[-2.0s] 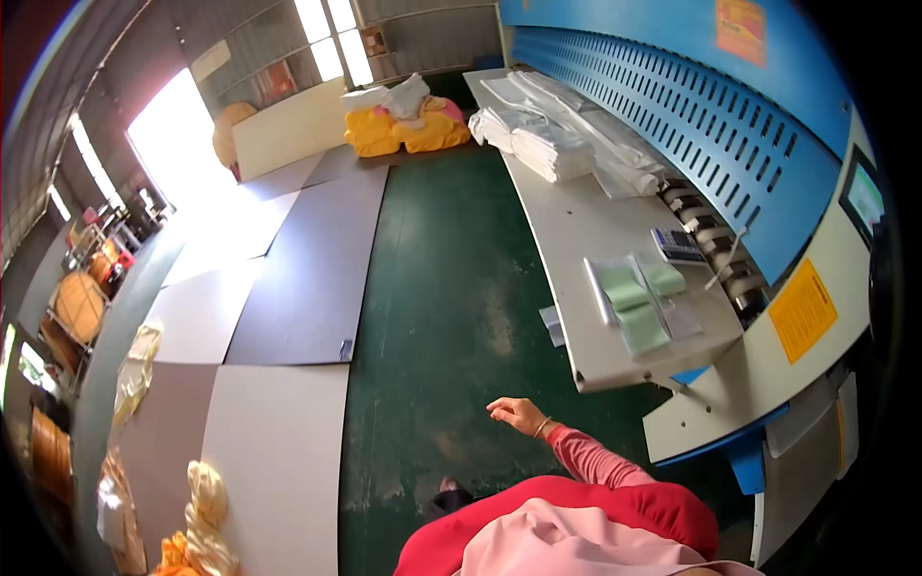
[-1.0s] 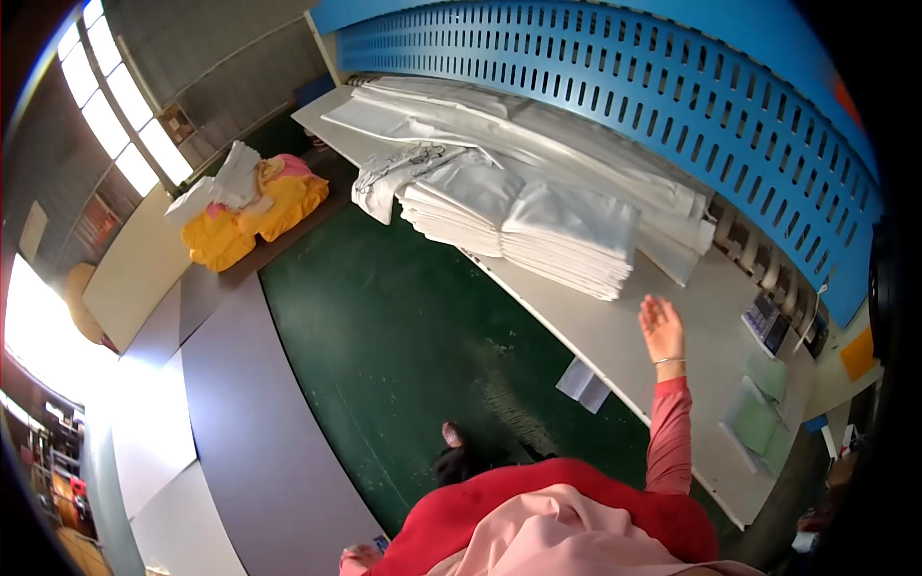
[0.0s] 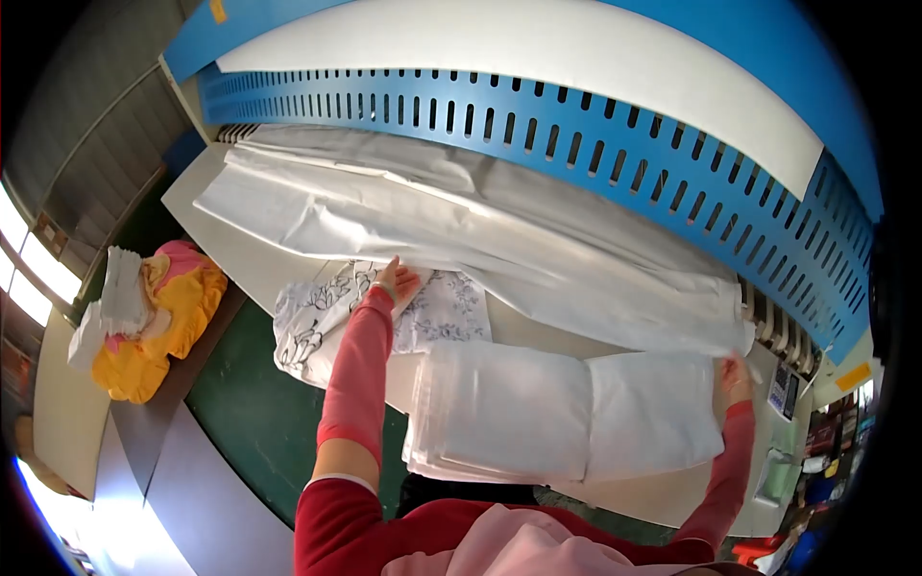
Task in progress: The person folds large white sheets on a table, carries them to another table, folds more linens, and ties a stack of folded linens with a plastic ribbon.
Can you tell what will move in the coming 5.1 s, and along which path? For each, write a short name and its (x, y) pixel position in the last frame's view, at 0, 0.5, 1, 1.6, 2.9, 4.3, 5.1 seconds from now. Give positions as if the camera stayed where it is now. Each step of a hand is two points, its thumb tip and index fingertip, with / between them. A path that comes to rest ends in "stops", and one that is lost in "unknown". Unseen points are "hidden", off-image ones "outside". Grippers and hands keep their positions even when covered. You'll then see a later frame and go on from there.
large white sheet: (475, 248) (447, 277) (438, 343) (207, 215) stops
large white sheet: (497, 184) (497, 184) (497, 184) (529, 248) (480, 194) (485, 292) (403, 320)
left hand: (396, 257)/(407, 268) (294, 267)/(298, 282) (301, 324)/(306, 341) (369, 230)/(374, 213) (302, 146)/(304, 145) (273, 269)/(274, 266) (298, 406)/(301, 397)
right hand: (739, 349)/(734, 350) (827, 422)/(827, 410) (708, 537)/(708, 534) (686, 335)/(689, 333) (707, 230)/(703, 227) (737, 347)/(742, 344) (766, 509)/(781, 504)

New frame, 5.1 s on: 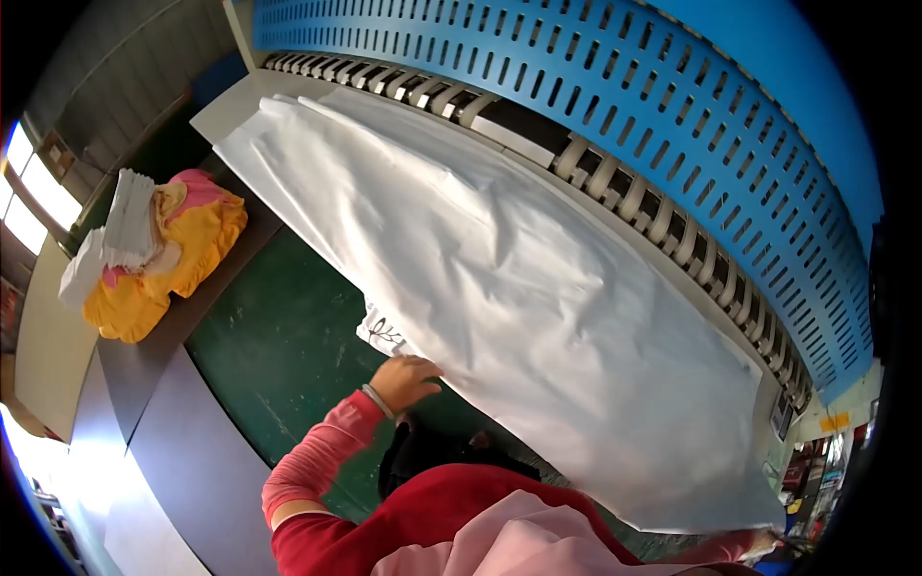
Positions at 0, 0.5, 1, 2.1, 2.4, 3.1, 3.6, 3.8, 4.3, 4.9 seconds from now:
large white sheet: (504, 295) (390, 220) (344, 180) (265, 119) (289, 127) (325, 156) (398, 210) (362, 171) (296, 25) (247, 51)
left hand: (436, 387)/(437, 376) (249, 340)/(252, 334) (224, 271)/(228, 266) (229, 163)/(229, 162) (231, 157)/(230, 152) (250, 155)/(252, 161) (250, 143)/(248, 151) (250, 135)/(246, 143) (224, 27)/(223, 19) (211, 20)/(214, 17)
right hand: (777, 497)/(786, 495) (606, 156)/(603, 145) (387, 215)/(389, 210) (316, 18)/(328, 24) (241, 143)/(245, 136) (373, 293)/(389, 278) (419, 354)/(435, 353) (444, 362)/(455, 359) (670, 8)/(679, 33) outside

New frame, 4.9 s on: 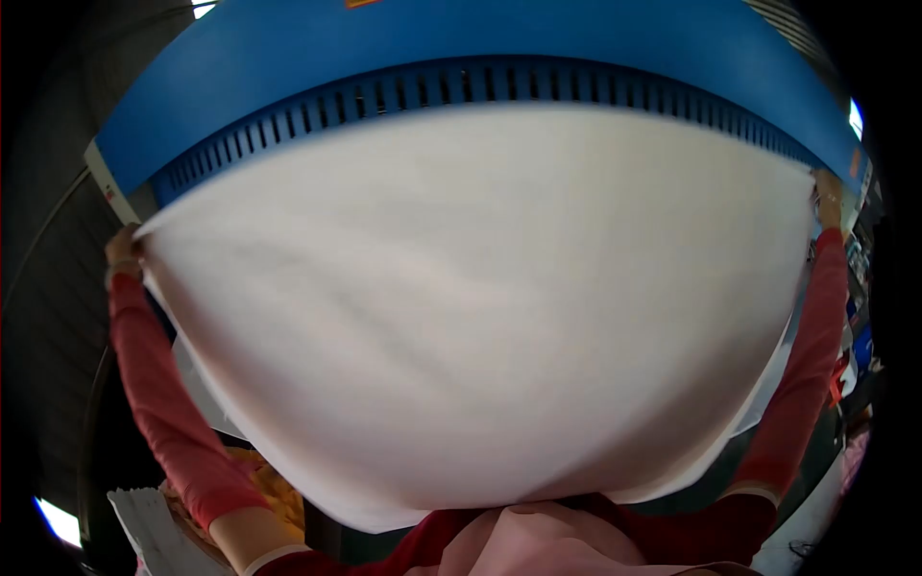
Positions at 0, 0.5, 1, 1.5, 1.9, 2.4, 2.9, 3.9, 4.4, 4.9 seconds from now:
large white sheet: (475, 302) (375, 223) (497, 396) (382, 419) (355, 402) (383, 398) (392, 386) (375, 381) (357, 364) (363, 373)
left hand: (131, 233)/(133, 224) (65, 289)/(74, 281) (328, 484)/(323, 486) (321, 486)/(323, 479) (323, 494)/(327, 488) (325, 489)/(329, 483) (400, 484)/(412, 479) (314, 477)/(325, 483) (280, 436)/(278, 430) (303, 456)/(309, 452)

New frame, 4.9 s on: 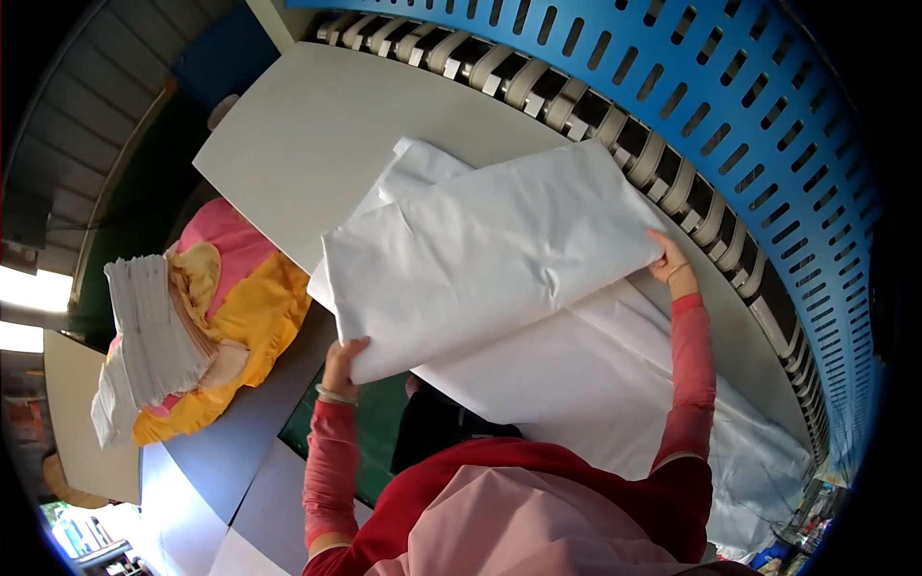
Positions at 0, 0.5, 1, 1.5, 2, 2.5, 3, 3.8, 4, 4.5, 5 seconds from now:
large white sheet: (598, 374) (598, 374) (598, 374) (634, 480) (690, 457) (702, 420) (745, 478) (752, 479) (760, 498) (765, 486) (738, 456)
large white sheet: (490, 259) (356, 110) (371, 158) stops
left hand: (360, 338)/(368, 327) (169, 258)/(174, 242) (316, 326)/(331, 313) (336, 297)/(347, 283) outside (594, 23)/outside (858, 275)/(848, 240) (796, 449)/(792, 437) (804, 450)/(799, 437) (764, 450)/(776, 425) (762, 462)/(772, 463)
right hand: (652, 227)/(649, 226) (519, 13)/(519, 15) (551, 283)/(559, 271) (619, 507)/(626, 501) (645, 561)/(649, 555) outside/(685, 573) (746, 570)/(748, 567) (799, 530)/(800, 526) (799, 497)/(808, 486) (732, 507)/(739, 493) (720, 481)/(735, 466)

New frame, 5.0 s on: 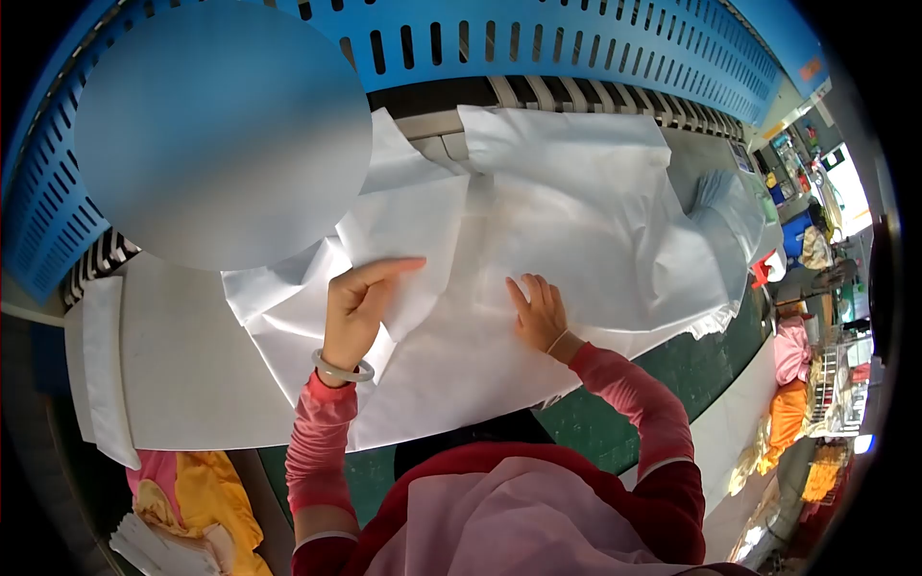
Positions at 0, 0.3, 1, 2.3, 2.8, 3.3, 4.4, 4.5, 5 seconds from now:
large white sheet: (483, 274) (497, 270) (514, 307) (238, 369) (139, 371) (114, 359) (77, 187) (131, 277) (302, 336)
left hand: (384, 286)/(414, 264) (416, 289)/(450, 277) (485, 160)/(478, 182) (74, 430)/(80, 430) unknown
right hand: (522, 310)/(512, 281) (519, 296)/(516, 291) (540, 258)/(534, 216) (541, 368)/(542, 362) unknown

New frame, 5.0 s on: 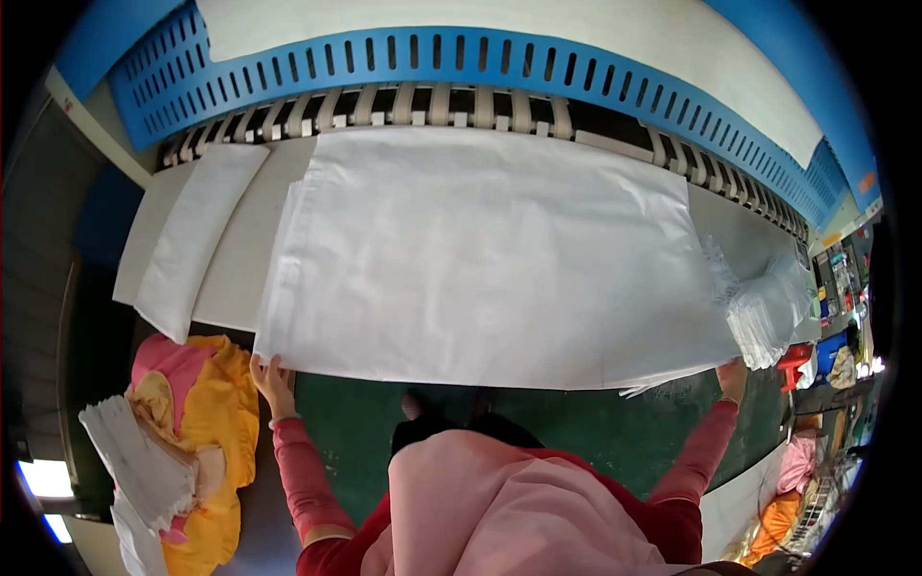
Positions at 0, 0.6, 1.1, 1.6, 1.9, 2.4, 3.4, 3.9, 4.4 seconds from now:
large white sheet: (483, 259) (470, 265) (503, 257) (408, 269) (304, 287) (327, 267) (314, 260) (304, 252) (300, 245)
left hand: (277, 358)/(262, 350) (269, 364)/(248, 350) (276, 354)/(277, 349) (269, 356)/(242, 354) (268, 356)/(271, 344) (279, 380)/(277, 358) (251, 359)/(251, 356) (263, 362)/(264, 360) (250, 359)/(252, 355)
right hand: (737, 350)/(734, 349) (750, 345)/(742, 342) (727, 356)/(721, 356) (724, 190)/(711, 177) (260, 197)/(269, 192) (328, 348)/(324, 328) (295, 141)/(311, 132) (274, 137)/(287, 147) (287, 129)/(290, 132)

